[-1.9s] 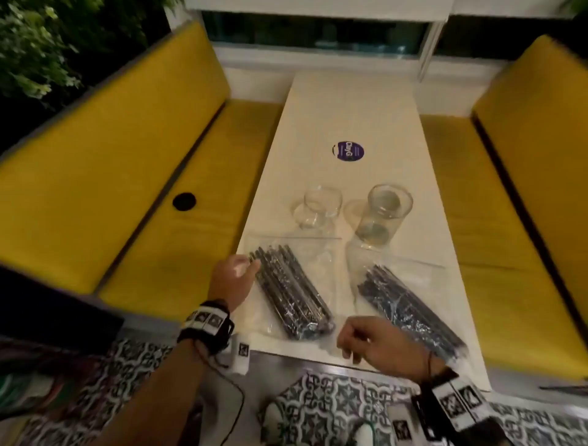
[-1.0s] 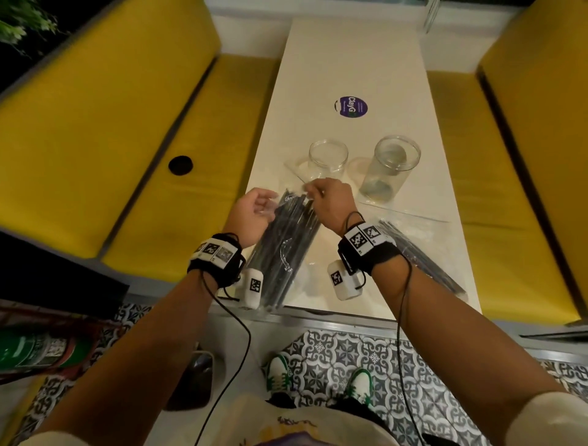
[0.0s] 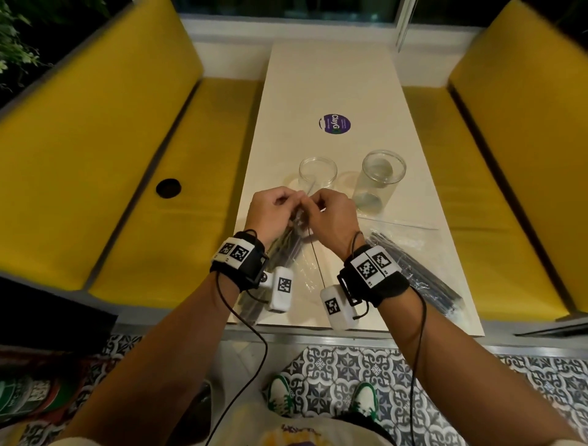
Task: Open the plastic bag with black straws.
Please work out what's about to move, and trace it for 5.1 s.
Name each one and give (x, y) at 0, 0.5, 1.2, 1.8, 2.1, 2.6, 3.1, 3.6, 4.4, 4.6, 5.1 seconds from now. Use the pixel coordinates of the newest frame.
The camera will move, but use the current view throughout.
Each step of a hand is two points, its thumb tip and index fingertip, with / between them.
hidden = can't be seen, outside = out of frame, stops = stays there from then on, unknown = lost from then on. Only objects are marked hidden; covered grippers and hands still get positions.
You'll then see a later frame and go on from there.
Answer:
clear plastic zip bag: (292, 253) (291, 250) (318, 240) (320, 237) (306, 242) (310, 242) (299, 237) (305, 228) (309, 236) (307, 238) (311, 235)
bunch of wrapped black straws: (280, 255) (280, 254) (316, 240) (311, 237) (301, 242) (310, 248) (300, 246) (307, 231) (315, 218) (312, 221) (307, 216)
left hand: (300, 194)/(305, 200) (304, 193)/(305, 196) (303, 189)/(314, 191) (317, 210)/(309, 199) (273, 217)/(290, 201) (272, 205)/(278, 196) (276, 210)/(283, 219) (280, 204)/(284, 197) (286, 180)/(314, 186) (293, 197)/(300, 184) (311, 181)/(312, 187)
right hand: (300, 194)/(304, 212) (298, 200)/(304, 210) (338, 180)/(335, 198) (338, 211)/(333, 203) (328, 211)/(333, 201) (342, 199)/(332, 200) (318, 216)/(318, 201) (294, 233)/(315, 190) (313, 194)/(331, 180) (307, 190)/(326, 178) (319, 183)/(305, 185)

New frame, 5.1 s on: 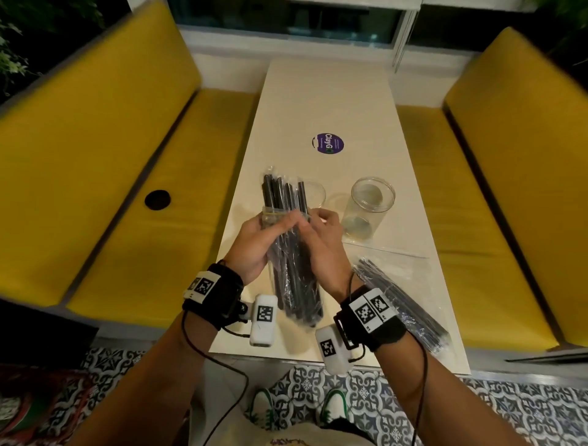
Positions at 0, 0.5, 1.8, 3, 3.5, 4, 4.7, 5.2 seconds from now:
clear plastic zip bag: (293, 267) (290, 258) (323, 166) (354, 158) (342, 161) (315, 165) (304, 166) (304, 160)
bunch of wrapped black straws: (290, 246) (286, 239) (307, 177) (356, 165) (347, 170) (321, 170) (307, 170) (303, 177)
left hand: (293, 214)/(297, 216) (299, 197)/(311, 207) (276, 165)/(305, 172) (324, 213)/(287, 177) (317, 214)/(285, 172) (315, 217)/(307, 195) (316, 215)/(309, 197) (323, 213)/(298, 193)
right hand: (302, 217)/(288, 216) (297, 208)/(299, 204) (331, 152)/(361, 132) (387, 134)/(400, 125) (370, 141)/(377, 132) (333, 129)/(338, 122) (301, 172)/(315, 127) (304, 184)/(310, 133)

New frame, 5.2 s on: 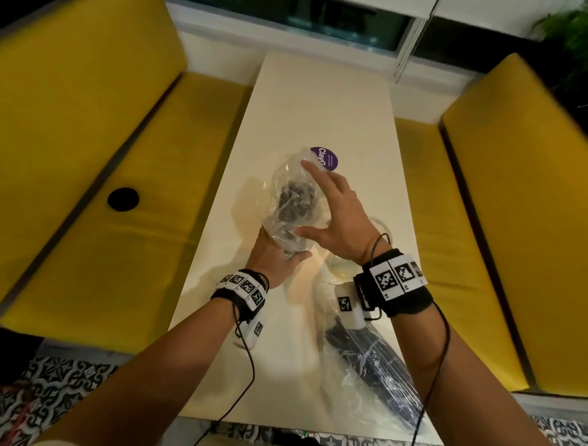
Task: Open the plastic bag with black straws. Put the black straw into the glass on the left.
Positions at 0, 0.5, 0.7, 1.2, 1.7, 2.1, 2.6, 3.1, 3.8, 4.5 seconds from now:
clear plastic zip bag: (294, 200) (308, 183) (323, 184) (314, 294) (274, 323) (282, 328) (295, 329) (230, 318) stops
clear plastic zip bag: (366, 360) (366, 360) (366, 360) (366, 360) (366, 360) (366, 360) (357, 346) (380, 354) (362, 348) (359, 341)
bunch of wrapped black straws: (375, 366) (375, 366) (375, 366) (375, 366) (375, 366) (375, 366) (358, 351) (380, 360) (368, 355) (367, 356)
left hand: (310, 252)/(284, 222) (307, 255)/(277, 221) (301, 249)/(270, 211) (256, 240)/(245, 224) (268, 311)/(271, 297) (276, 307)/(277, 291) (298, 301)/(300, 290) (346, 297)/(332, 306) (315, 281)/(323, 290) (337, 270)/(334, 281)
right hand: (291, 229)/(305, 168) (328, 192)/(333, 150) (355, 181)/(358, 145) (359, 256)/(356, 244) (280, 336)/(282, 300) (293, 324)/(284, 309) (370, 312)/(377, 290) (406, 297)/(405, 295) (353, 320)/(357, 331) (335, 305)/(351, 323)

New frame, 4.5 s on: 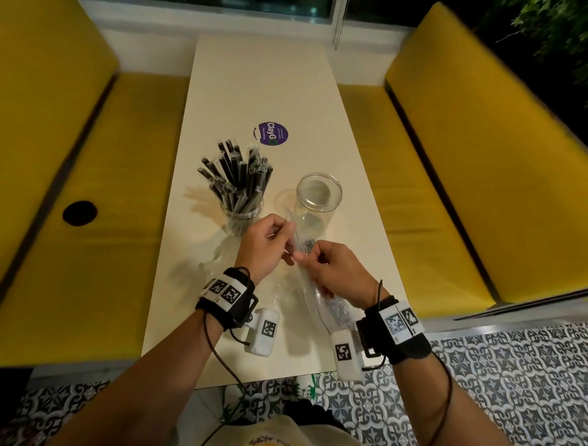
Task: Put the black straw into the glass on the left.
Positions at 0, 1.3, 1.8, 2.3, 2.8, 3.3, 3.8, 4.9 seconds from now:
clear plastic zip bag: (322, 280) (324, 284) (326, 281) (329, 280) (329, 278) (327, 276) (326, 254) (328, 231)
bunch of wrapped black straws: (328, 290) (324, 288) (316, 290) (324, 286) (329, 283) (323, 282) (321, 257) (319, 237)
left hand: (291, 223)/(291, 234) (304, 230)/(309, 234) (283, 219)/(294, 218) (316, 221)/(321, 231) (305, 212)/(310, 235) (297, 210)/(312, 223) (304, 207)/(298, 215) (333, 201)/(330, 195)
right hand: (293, 253)/(312, 267) (335, 244)/(342, 242) (385, 234)/(388, 228) (365, 216)/(365, 219) (364, 222)/(359, 224) (355, 223)/(355, 223) (347, 213)/(337, 217) (311, 229)/(315, 190)

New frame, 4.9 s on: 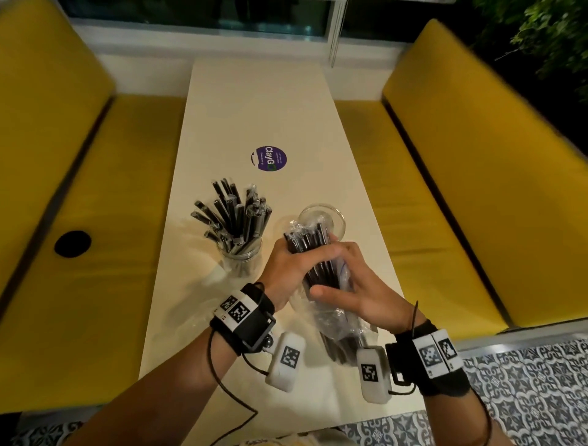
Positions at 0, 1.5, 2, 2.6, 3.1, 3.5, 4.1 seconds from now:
clear plastic zip bag: (335, 303) (420, 218) (395, 202) (323, 213) (321, 211) (324, 203) (338, 184)
bunch of wrapped black straws: (323, 285) (388, 215) (378, 206) (324, 212) (320, 212) (320, 217) (320, 217)
left hand: (337, 249)/(334, 239) (338, 216)/(350, 225) (345, 251)/(290, 207) (329, 238)/(299, 217) (325, 257)/(297, 226) (328, 251)/(299, 220) (332, 252)/(303, 214)
right hand: (315, 285)/(318, 234) (449, 193)/(479, 192) (424, 180)/(439, 177) (312, 164)/(324, 167) (311, 187)/(320, 161) (330, 175)/(331, 155) (339, 173)/(351, 148)

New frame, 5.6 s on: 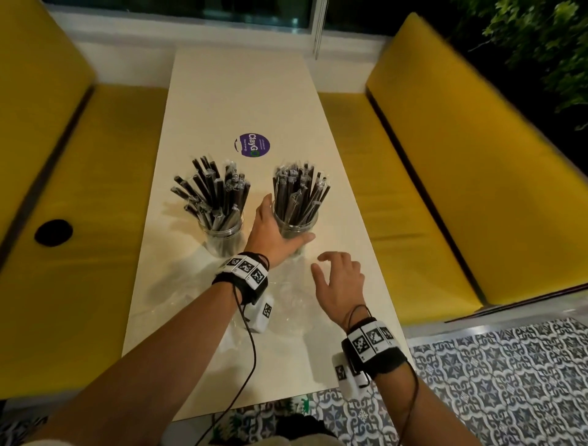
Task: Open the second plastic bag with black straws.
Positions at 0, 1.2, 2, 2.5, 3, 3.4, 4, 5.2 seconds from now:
bunch of wrapped black straws: (298, 200) (289, 197) (287, 203) (290, 203) (295, 207) (288, 206) (290, 207) (293, 204)
left hand: (314, 234)/(271, 196) (306, 229)/(271, 197) (296, 217)/(284, 196) (304, 229)/(278, 193) (303, 232)/(272, 199) (303, 226)/(272, 196) (303, 234)/(274, 198) (301, 229)/(275, 190)
right hand: (314, 265)/(320, 259) (304, 183)/(301, 170) (268, 194)/(276, 169) (286, 164)/(299, 143) (310, 175)/(296, 169) (271, 185)/(274, 166) (284, 191)/(283, 184) (290, 181)/(296, 177)

